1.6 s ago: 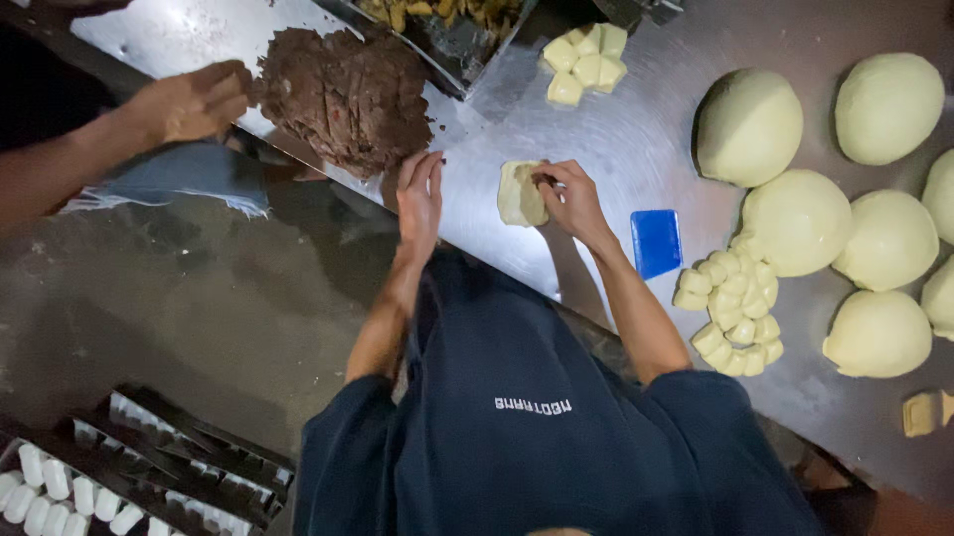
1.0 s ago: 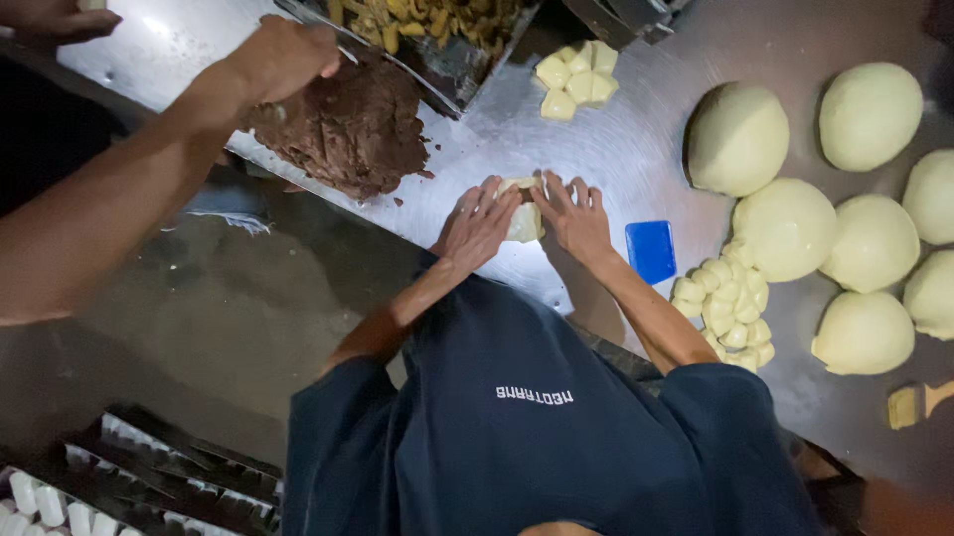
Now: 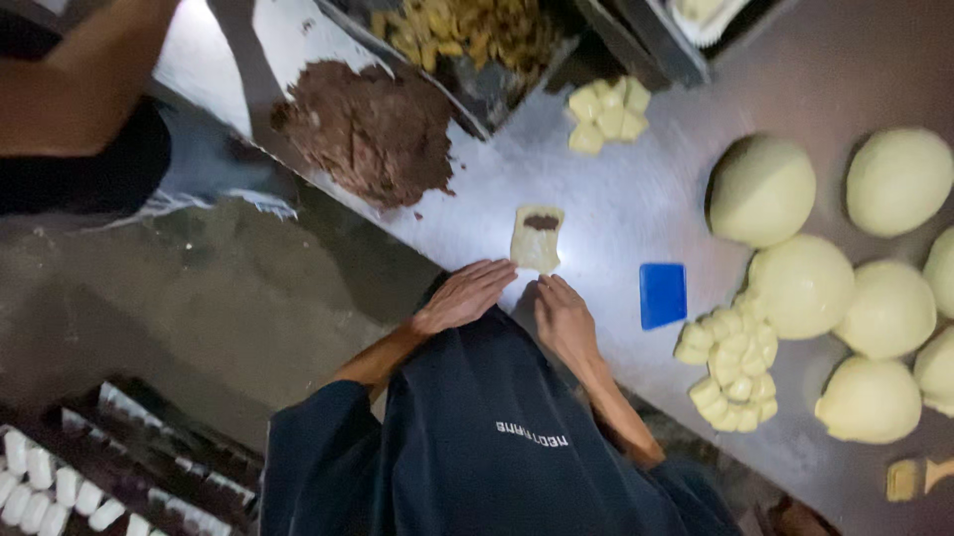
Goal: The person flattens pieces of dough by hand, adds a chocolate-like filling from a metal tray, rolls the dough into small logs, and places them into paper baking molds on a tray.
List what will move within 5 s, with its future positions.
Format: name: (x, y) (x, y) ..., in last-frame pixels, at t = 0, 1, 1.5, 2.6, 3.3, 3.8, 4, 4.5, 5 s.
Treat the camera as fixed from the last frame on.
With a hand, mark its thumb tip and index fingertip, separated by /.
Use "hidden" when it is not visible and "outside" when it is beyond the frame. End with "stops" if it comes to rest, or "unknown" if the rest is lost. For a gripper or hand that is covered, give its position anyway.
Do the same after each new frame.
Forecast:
pale dough piece: (535, 241) (536, 230) (536, 230) (522, 244) (522, 226) (528, 222) (528, 227) stops
yellow banana slice: hidden (503, 71) (538, 194) hidden hidden hidden hidden hidden hidden
left hand: (500, 293)/(515, 271) (495, 255)/(506, 243) (526, 192)/(535, 183) (520, 209)/(519, 206) (515, 260)/(513, 232) (516, 244)/(519, 229) (519, 249)/(523, 231) (512, 257)/(523, 241) (508, 259)/(522, 241)
right hand: (540, 300)/(541, 274) (505, 85)/(512, 77) (554, 195)/(547, 186) (532, 224)/(529, 205) (525, 267)/(529, 236) (532, 246)/(532, 226) (531, 249)/(532, 230) (534, 255)/(533, 244) (533, 257)/(533, 245)

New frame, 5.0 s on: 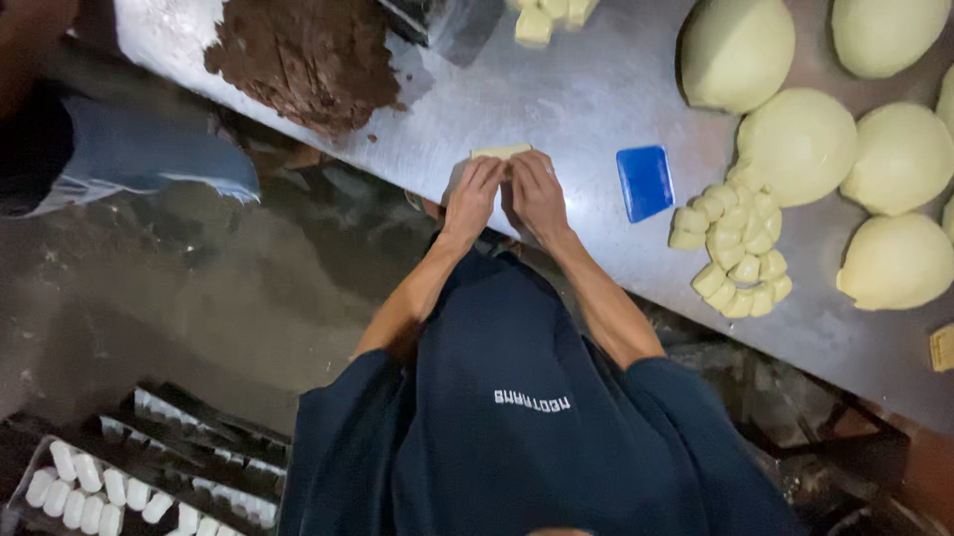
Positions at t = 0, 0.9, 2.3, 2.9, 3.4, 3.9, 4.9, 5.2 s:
pale dough piece: (501, 153) (502, 176) (518, 181) (511, 184) (496, 197) (518, 190) (560, 84) outside
blue plastic dough scraper: (644, 183) (644, 183) (661, 190) (539, 171) (521, 177) (499, 176) (617, 197) (617, 197)
left hand: (491, 189)/(501, 166) (489, 214)/(501, 187) (521, 186)/(524, 157) (501, 198)/(502, 176) (490, 205)/(489, 187) (481, 206)/(480, 188) (537, 128)/(522, 64) (416, 72)/(399, 35)
right hand: (515, 179)/(512, 165) (513, 200)/(512, 187) (601, 167)/(642, 134) (536, 171)/(551, 167) (521, 181)/(533, 176) (500, 180)/(513, 174) (559, 85)/(569, 56) outside

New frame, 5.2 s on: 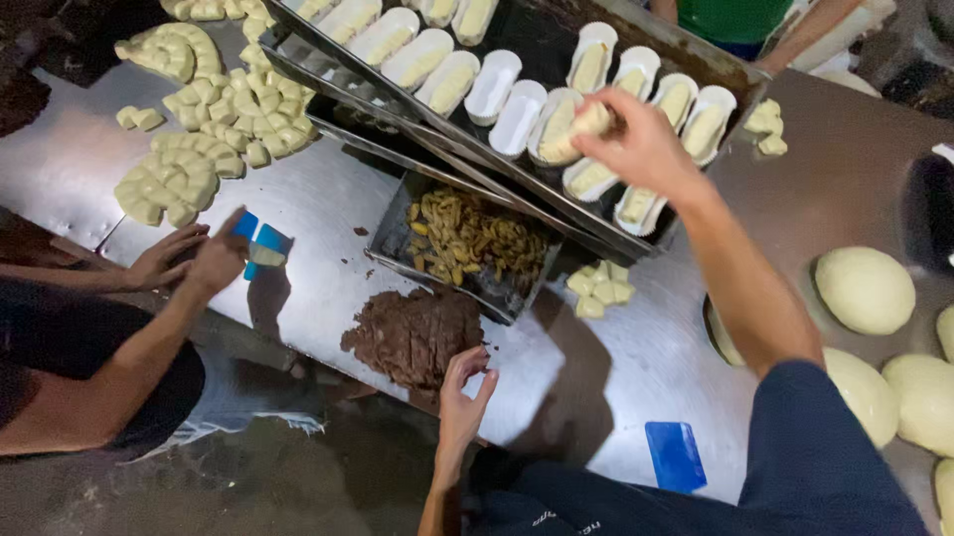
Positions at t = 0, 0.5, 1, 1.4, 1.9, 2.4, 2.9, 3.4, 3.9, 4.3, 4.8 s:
pale dough piece: (575, 134) (505, 130) (505, 130) hidden hidden hidden hidden hidden hidden hidden hidden
pale dough piece: (589, 308) (589, 308) (589, 308) (566, 317) (544, 417) (611, 400) (545, 370) (895, 439) (547, 344) (546, 358) (547, 357)
blue plastic dough scraper: (675, 456) (675, 456) (659, 430) (662, 418) (653, 415) stops
left hand: (496, 373)/(484, 348) (457, 366)/(450, 346) (564, 326)/(548, 304) (576, 324)/(562, 314) (519, 407)/(525, 395) (602, 371)/(602, 366) (515, 334)/(521, 339) (479, 349)/(497, 346) (537, 380)/(543, 352) (540, 380)/(534, 355) (535, 397)/(535, 363)
right hand: (578, 143)/(581, 115) (512, 108)/(519, 78) (631, 420)/(635, 405) (651, 420)/(658, 403) (554, 414)/(552, 392) (651, 371)/(614, 386) (580, 347)/(560, 361) (671, 368)/(697, 353) (547, 384)/(555, 356) (548, 377)/(558, 355) (556, 403)/(556, 368)

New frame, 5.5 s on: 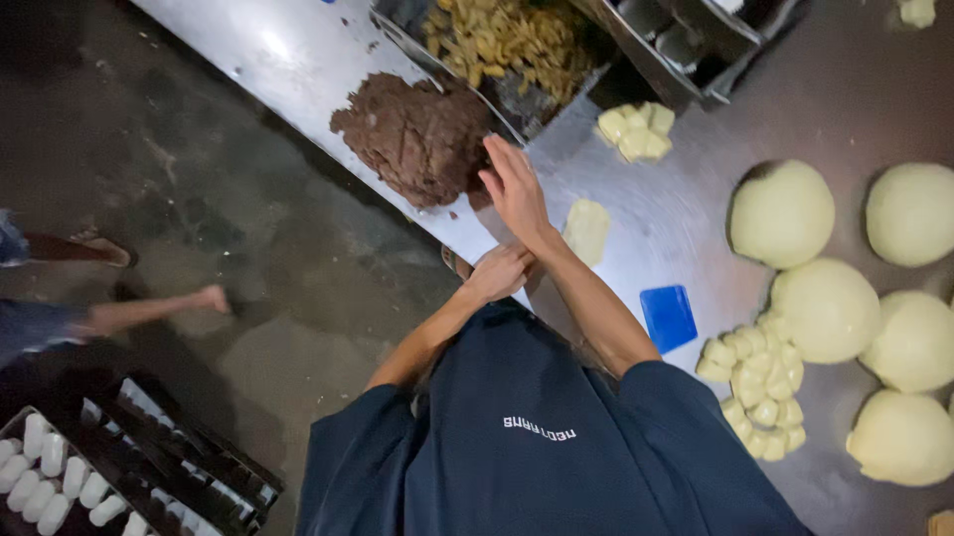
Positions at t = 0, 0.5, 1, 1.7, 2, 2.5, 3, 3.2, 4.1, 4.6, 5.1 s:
pale dough piece: (586, 232) (586, 232) (586, 232) (570, 239) (568, 233) (568, 231) (569, 243) stops
small lump of chocolate filling: hidden (486, 144) (528, 230) (575, 222) (575, 218) (583, 221) stops
yellow banana slice: hidden hidden hidden hidden hidden hidden hidden hidden hidden (541, 138) (582, 223)
left hand: (523, 276)/(534, 258) (504, 221)/(503, 202) (524, 237)/(523, 229) (556, 242)/(569, 216) (553, 258)/(564, 230) (528, 286)/(545, 262) (513, 251)/(523, 235) (514, 252)/(526, 238) (511, 250)/(519, 240) (506, 177)/(525, 161) (569, 222)/(572, 213)
right hand: (484, 174)/(489, 142) (490, 146)/(488, 138) (529, 243)/(532, 229) (582, 254)/(575, 226) (594, 257)/(577, 225) (553, 296)/(566, 262) (505, 108)/(500, 92) (499, 70)/(493, 37) (515, 40)/(526, 41) (566, 148)/(566, 149) (592, 238)/(595, 232)

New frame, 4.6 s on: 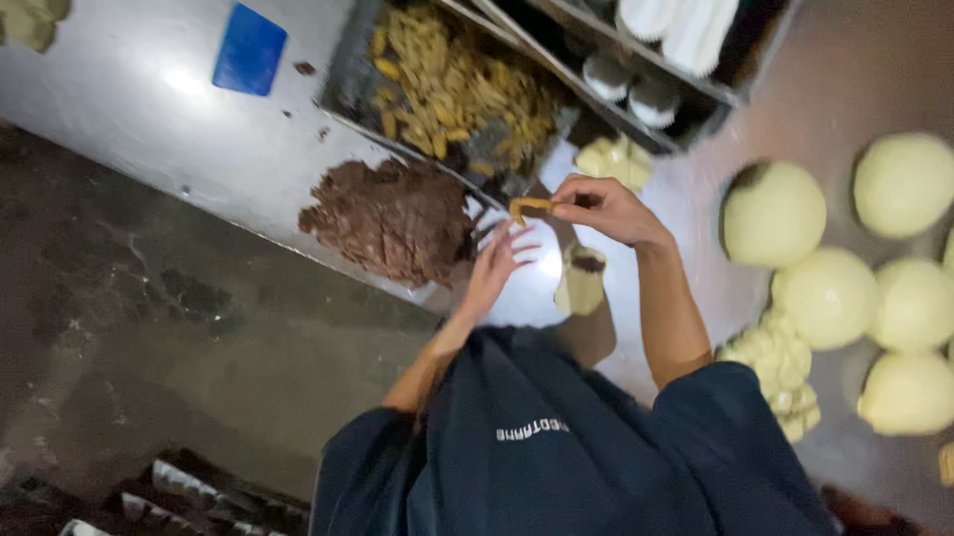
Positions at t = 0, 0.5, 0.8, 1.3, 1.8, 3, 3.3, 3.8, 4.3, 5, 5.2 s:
pale dough piece: (581, 281) (581, 281) (580, 277) (575, 277) (568, 277) (571, 263) (576, 261) (575, 257) (572, 267) (568, 284) (566, 289)
yellow banana slice: (529, 205) (585, 258) (589, 252) (578, 251) hidden hidden hidden hidden hidden hidden hidden
left hand: (501, 242)/(516, 219) (572, 262)/(573, 250) (579, 257)/(582, 248) (566, 248)/(570, 233) (560, 251)/(553, 235) (560, 291)/(561, 274) (562, 274)/(568, 261) (560, 285)/(569, 270) (561, 285)/(570, 273) (556, 302)/(564, 291) (552, 302)/(563, 290)
right hand: (557, 212)/(557, 210) (598, 272)/(600, 264) (594, 272)/(598, 256) (590, 265)/(591, 257) (587, 263)/(583, 241) (570, 299)/(572, 274) (585, 276)/(583, 266) (583, 280)/(584, 273) (583, 283)/(584, 276) (579, 305)/(581, 299) (577, 307)/(579, 300)

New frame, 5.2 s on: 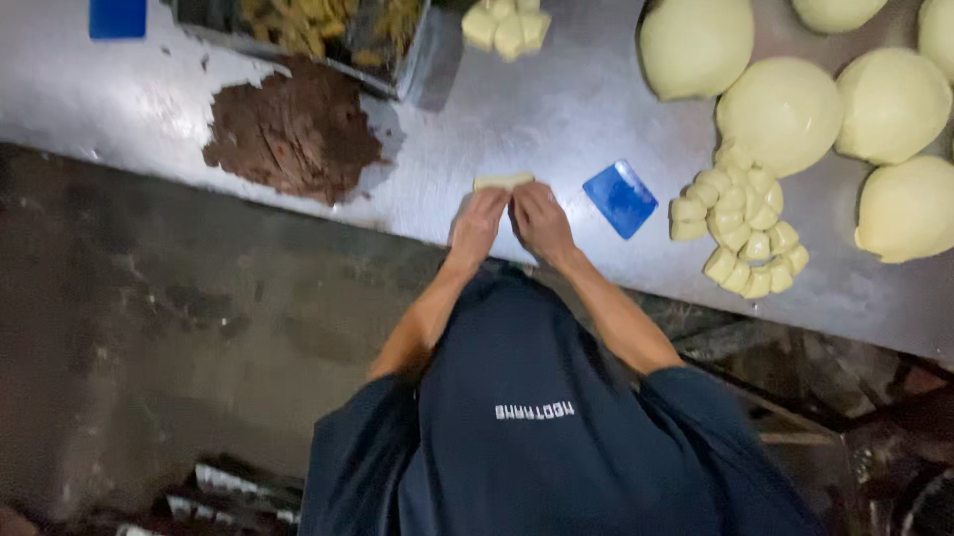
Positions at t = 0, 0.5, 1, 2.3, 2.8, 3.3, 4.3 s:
pale dough piece: (504, 182) (502, 183) (513, 188) (519, 178) (525, 197) (516, 202) (568, 173)
blue plastic dough scraper: (620, 199) (620, 199) (620, 199) (534, 168) (532, 174) (516, 181) (626, 204)
left hand: (500, 204)/(508, 189) (500, 215)/(509, 201) (507, 172)/(503, 151) (508, 191)/(512, 169) (511, 210)/(511, 187) (504, 218)/(503, 195) (569, 181)/(569, 154)
right hand: (516, 198)/(515, 188) (516, 204)/(517, 196) (538, 139)/(545, 117) (539, 155)/(551, 147) (536, 169)/(546, 162) (519, 178)/(528, 172) (597, 165)/(584, 168)

